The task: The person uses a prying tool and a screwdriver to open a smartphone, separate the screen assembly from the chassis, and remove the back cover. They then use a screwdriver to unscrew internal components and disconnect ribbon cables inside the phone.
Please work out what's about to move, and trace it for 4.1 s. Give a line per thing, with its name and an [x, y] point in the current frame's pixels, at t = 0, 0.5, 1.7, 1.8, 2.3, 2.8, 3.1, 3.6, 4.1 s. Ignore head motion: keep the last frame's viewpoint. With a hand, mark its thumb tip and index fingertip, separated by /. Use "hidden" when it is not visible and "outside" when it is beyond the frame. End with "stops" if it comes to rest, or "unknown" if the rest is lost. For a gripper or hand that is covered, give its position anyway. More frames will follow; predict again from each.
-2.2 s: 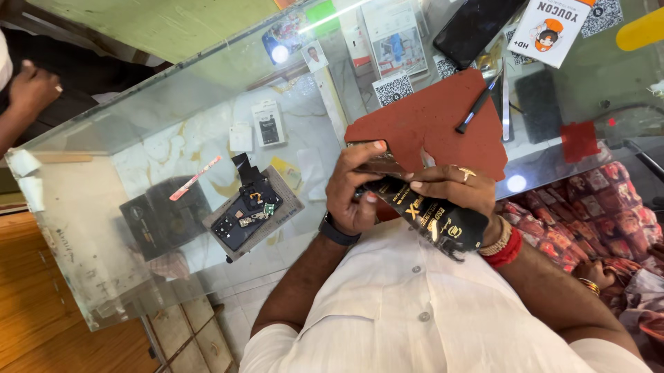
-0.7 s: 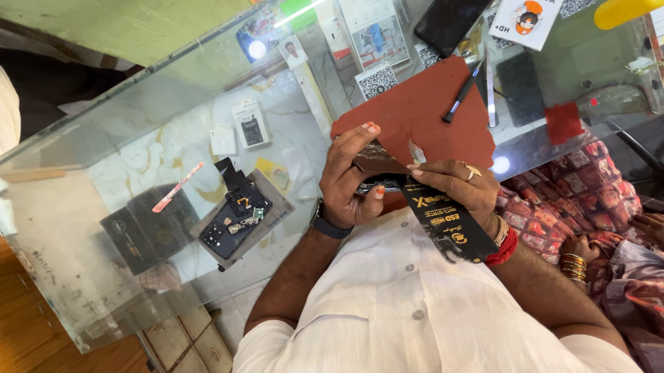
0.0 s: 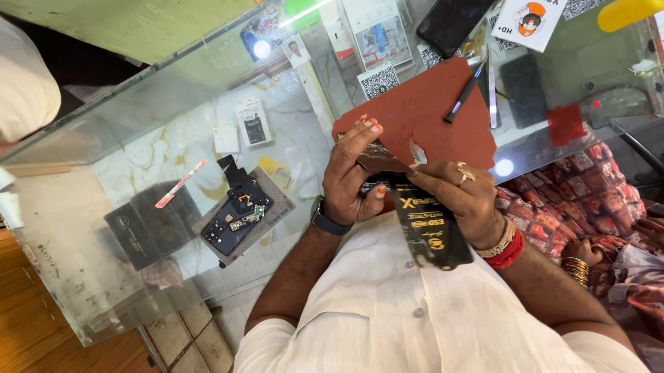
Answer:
opened smartphone with loose screen: [380, 168] [356, 169] [388, 149] [393, 145] [405, 139] [404, 123] [438, 133] [431, 157] [408, 154]
black prying sheet with gold lettering: [430, 223] [500, 168] [494, 114] [499, 115] [474, 134] [476, 117] [498, 127] [482, 162] [475, 174]
left hand: [383, 183]/[379, 163] [360, 176]/[360, 161] [398, 153]/[399, 129] [402, 152]/[401, 131] [367, 113]/[422, 110] [381, 110]/[431, 112] [425, 122]/[416, 135] [429, 131]/[414, 125] [382, 114]/[377, 124]
right hand: [416, 193]/[414, 172] [447, 162]/[452, 161] [458, 127]/[466, 118] [462, 130]/[468, 120] [451, 137]/[452, 129] [453, 121]/[456, 113] [481, 136]/[490, 136] [472, 158]/[470, 150] [457, 170]/[459, 167]

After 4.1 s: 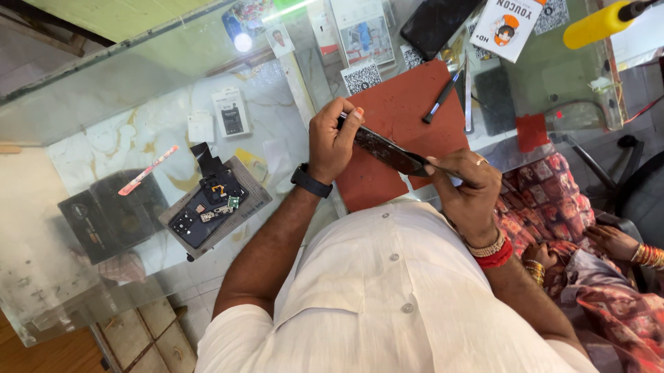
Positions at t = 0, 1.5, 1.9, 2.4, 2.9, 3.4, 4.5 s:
opened smartphone with loose screen: [384, 149] [376, 141] [372, 136] [368, 136] [369, 141] stops
black prying sheet with gold lettering: [446, 171] [427, 163] [419, 172] [408, 174] [416, 173] [411, 182] [411, 173]
left hand: [360, 108]/[355, 119] [359, 111]/[345, 121] [357, 108]/[343, 120] [355, 110]/[339, 120] [356, 115]/[339, 124] [357, 117]/[340, 126] [360, 119]/[344, 128]
right hand: [429, 167]/[432, 163] [413, 161]/[414, 150] [411, 162]/[409, 150] [413, 178]/[401, 147] [407, 165]/[400, 151] [397, 169]/[396, 156] [400, 163]/[398, 152]

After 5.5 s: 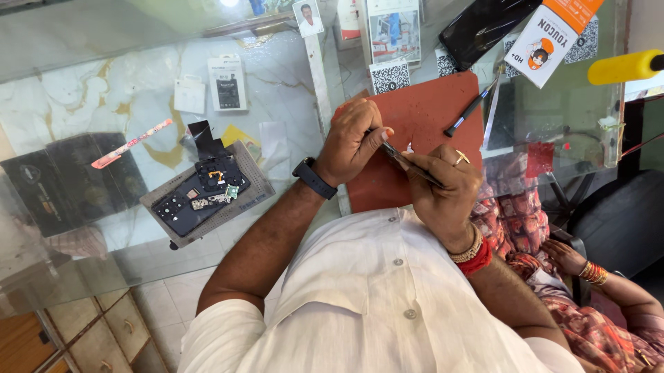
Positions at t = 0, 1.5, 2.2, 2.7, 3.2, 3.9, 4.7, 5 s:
opened smartphone with loose screen: [394, 153] [373, 141] [393, 168] [394, 168] [397, 172] [371, 156] stops
black prying sheet with gold lettering: [420, 171] [392, 141] [410, 183] [424, 212] [438, 213] [423, 206] [431, 198] [433, 205]
left hand: [393, 129]/[370, 135] [363, 154]/[385, 127] [384, 130]/[383, 139] [380, 132]/[376, 145] [375, 130]/[372, 144] [355, 123]/[350, 132] [349, 122]/[358, 105] [351, 120]/[361, 108]
right hand: [405, 163]/[406, 153] [381, 139]/[382, 135] [426, 188]/[412, 173] [417, 212]/[415, 192] [430, 210]/[426, 199] [424, 213]/[429, 198] [425, 201]/[436, 188] [423, 205]/[434, 195]

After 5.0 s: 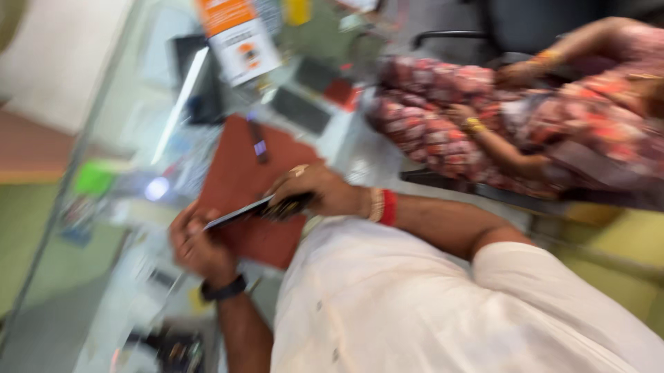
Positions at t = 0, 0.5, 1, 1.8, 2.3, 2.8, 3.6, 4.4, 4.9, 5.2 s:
opened smartphone with loose screen: [237, 214] [223, 215] [193, 225] [194, 211] [210, 223] [234, 215] [230, 215] [241, 197] stops
black prying sheet with gold lettering: [289, 204] [227, 202] [190, 218] [222, 218] [253, 232] [292, 150] [256, 176] [275, 169] stops
left hand: [192, 218]/[193, 202] [249, 215]/[191, 210] [227, 211]/[172, 225] [245, 217]/[185, 219] [206, 231]/[200, 226] [218, 227]/[210, 228] [202, 225]/[163, 215] [231, 194]/[192, 179] [234, 197]/[193, 177] [233, 202]/[194, 180]
right hand: [289, 209]/[273, 202] [240, 199]/[215, 200] [202, 200]/[178, 202] [230, 212]/[200, 215] [255, 230]/[225, 230] [293, 172]/[301, 128] [273, 210]/[257, 201] [276, 200]/[265, 193] [272, 197]/[263, 192] [269, 199]/[260, 194]

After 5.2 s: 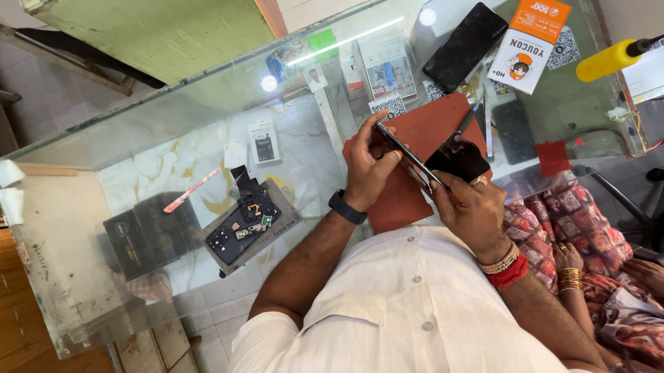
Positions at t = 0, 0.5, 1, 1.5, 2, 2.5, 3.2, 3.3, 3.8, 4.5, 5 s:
opened smartphone with loose screen: [411, 157] [409, 158] [408, 157] [386, 188] [386, 202] [376, 202] [394, 200] [394, 200] [395, 195] [393, 156] [384, 142]
black prying sheet with gold lettering: [458, 164] [458, 164] [466, 167] [455, 153] [441, 144] [420, 131] stops
left hand: [394, 155]/[385, 114] [389, 159]/[384, 114] [395, 149]/[385, 106] [357, 171]/[394, 122] [368, 172]/[413, 155] [359, 158]/[418, 162] [390, 169]/[423, 143] [390, 168]/[423, 143] [396, 166]/[421, 138] [379, 139]/[380, 107] [379, 135]/[371, 103]
right hand: [434, 181]/[435, 171] [435, 182]/[436, 173] [439, 189]/[441, 175] [441, 157]/[461, 120] [404, 152]/[398, 145] [404, 151]/[395, 146] [409, 157]/[405, 141] [409, 156]/[405, 143] [409, 150]/[408, 141] [397, 142]/[403, 126] [393, 152]/[389, 137]

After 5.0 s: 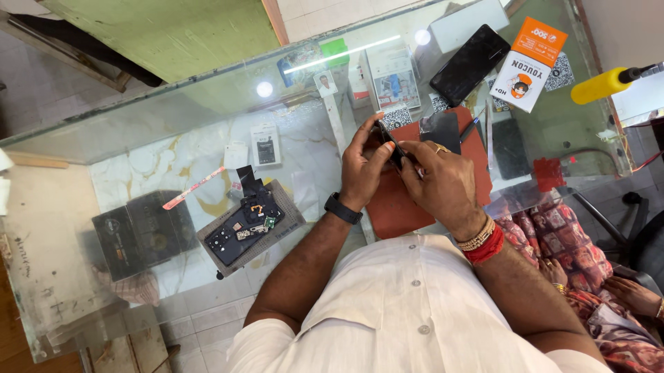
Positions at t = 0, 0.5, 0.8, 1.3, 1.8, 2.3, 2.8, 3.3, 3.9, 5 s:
opened smartphone with loose screen: [394, 150] [396, 149] [396, 151] [400, 161] [407, 165] stops
thin silver metal tweezers: [490, 130] [490, 130] [490, 130] [486, 130] [482, 131] [478, 132] [406, 152] [409, 156] [411, 157] [407, 153]
left hand: [389, 143]/[382, 111] [389, 146]/[382, 113] [388, 146]/[381, 114] [386, 144]/[375, 118] [390, 146]/[381, 118] [395, 147]/[383, 117] [403, 159]/[386, 123] [406, 163]/[390, 126] [405, 167]/[391, 129] [403, 162]/[390, 129]
right hand: [404, 160]/[402, 144] [405, 155]/[403, 136] [405, 157]/[403, 144] [455, 138]/[466, 128] [487, 129]/[496, 130] [479, 140]/[485, 136] [424, 168]/[429, 162] stops

